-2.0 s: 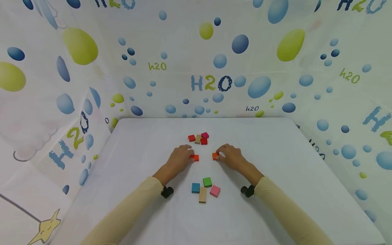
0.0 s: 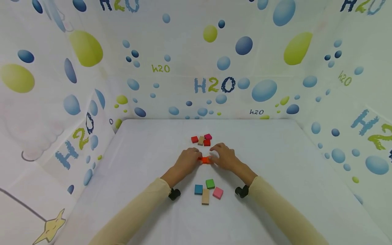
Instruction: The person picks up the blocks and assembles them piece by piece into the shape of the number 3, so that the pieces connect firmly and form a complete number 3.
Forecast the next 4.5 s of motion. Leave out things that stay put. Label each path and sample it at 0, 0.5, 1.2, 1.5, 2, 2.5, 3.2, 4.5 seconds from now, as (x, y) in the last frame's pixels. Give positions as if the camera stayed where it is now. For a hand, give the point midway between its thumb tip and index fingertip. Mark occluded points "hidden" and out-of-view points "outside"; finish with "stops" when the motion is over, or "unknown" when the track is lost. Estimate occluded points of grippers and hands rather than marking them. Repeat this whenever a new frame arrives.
red square block: (207, 143) (206, 143) (211, 148) (212, 151) (213, 153) stops
right hand: (205, 154) (204, 141) (206, 147) (208, 150) (208, 152) (208, 152) (207, 152) (208, 147)

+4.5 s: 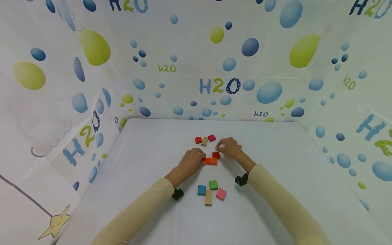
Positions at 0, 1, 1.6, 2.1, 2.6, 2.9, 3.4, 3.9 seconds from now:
magenta square block: (211, 138) (211, 138) (210, 138) (212, 142) (214, 147) stops
right hand: (212, 148) (209, 138) (207, 138) (209, 142) (211, 146) stops

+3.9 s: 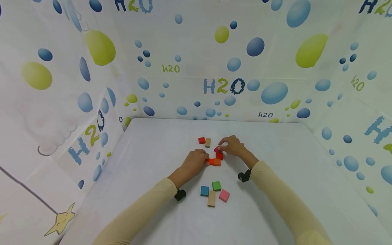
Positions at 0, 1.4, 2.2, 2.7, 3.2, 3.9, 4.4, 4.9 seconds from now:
right hand: (214, 147) (205, 145) (206, 147) (206, 147) (207, 147) (203, 138) (197, 139) (195, 142)

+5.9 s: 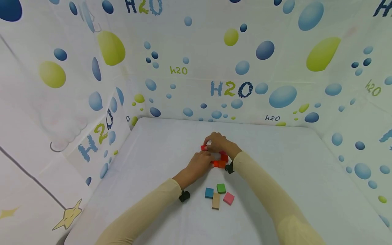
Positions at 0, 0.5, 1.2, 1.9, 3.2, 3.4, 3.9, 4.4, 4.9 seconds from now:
green square block: (221, 189) (221, 189) (221, 189) (221, 189) (226, 172) stops
right hand: (200, 148) (201, 146) (216, 148) (217, 188) (223, 172) (222, 171) (223, 171) (224, 176) (225, 199)

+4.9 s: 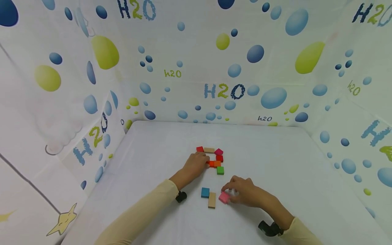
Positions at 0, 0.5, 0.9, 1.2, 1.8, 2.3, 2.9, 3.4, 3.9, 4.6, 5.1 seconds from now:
pink square block: (224, 197) (224, 189) (223, 182) (222, 180) (221, 179) stops
right hand: (220, 198) (221, 191) (220, 185) (219, 182) (219, 181) (220, 181) (219, 184) (218, 183) (218, 182) (211, 191) (207, 203)

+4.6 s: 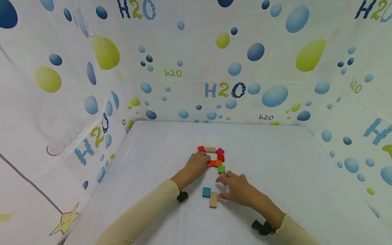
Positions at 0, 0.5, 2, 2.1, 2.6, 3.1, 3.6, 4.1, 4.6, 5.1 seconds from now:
plain wooden rectangular block: (213, 199) (214, 201) (210, 181) (210, 181) (211, 180) (211, 180) (211, 180) hidden hidden hidden
blue square block: (206, 192) (206, 192) (206, 192) (206, 192) (206, 192) (206, 192) (206, 192) (206, 192) (201, 189) (200, 184)
right hand: (212, 190) (209, 202) (207, 182) (208, 182) (209, 182) (210, 182) (210, 183) (201, 188) (197, 188) (196, 184)

